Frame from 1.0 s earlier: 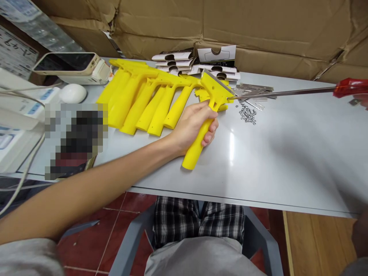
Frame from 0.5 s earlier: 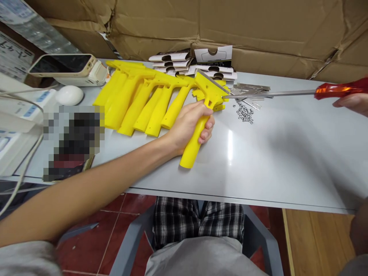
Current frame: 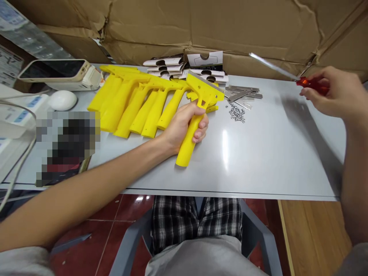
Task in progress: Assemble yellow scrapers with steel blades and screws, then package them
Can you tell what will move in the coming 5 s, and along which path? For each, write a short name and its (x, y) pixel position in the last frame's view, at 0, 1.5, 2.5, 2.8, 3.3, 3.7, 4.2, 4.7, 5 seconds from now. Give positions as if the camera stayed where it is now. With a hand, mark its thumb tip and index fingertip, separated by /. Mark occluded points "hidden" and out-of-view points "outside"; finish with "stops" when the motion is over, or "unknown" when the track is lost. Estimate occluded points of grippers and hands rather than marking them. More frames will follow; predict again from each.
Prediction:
yellow scraper with steel blade: (196, 120) (202, 123) (203, 120) (203, 121) (204, 122) (209, 129) (211, 133) stops
red-handled screwdriver: hidden (270, 96) (278, 96) stops
left hand: (210, 109)/(201, 112) (217, 98)/(216, 107) (227, 115)/(211, 118) (228, 115)/(211, 119) (227, 118)/(212, 120) (227, 132)/(218, 132) (228, 135)/(222, 137) stops

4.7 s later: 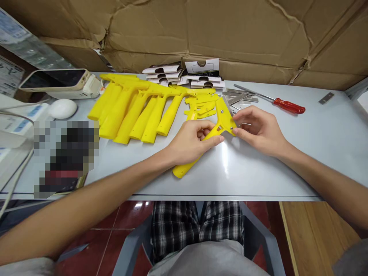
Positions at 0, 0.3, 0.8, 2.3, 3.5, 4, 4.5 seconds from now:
yellow scraper with steel blade: (210, 137) (211, 136) (208, 134) (206, 132) (201, 128) (212, 146) (214, 152)
small steel screw: hidden hidden hidden hidden hidden (240, 118) (233, 127)
left hand: (225, 138)/(219, 139) (225, 138)/(220, 140) (216, 140)/(214, 121) (217, 125)/(217, 110) (213, 119)/(213, 103) (223, 135)/(225, 123) (226, 142)/(230, 131)
right hand: (230, 131)/(233, 120) (230, 133)/(234, 112) (230, 134)/(234, 114) (242, 122)/(236, 120) (240, 123)/(236, 123) (245, 120)/(239, 120) (239, 128)/(236, 130)

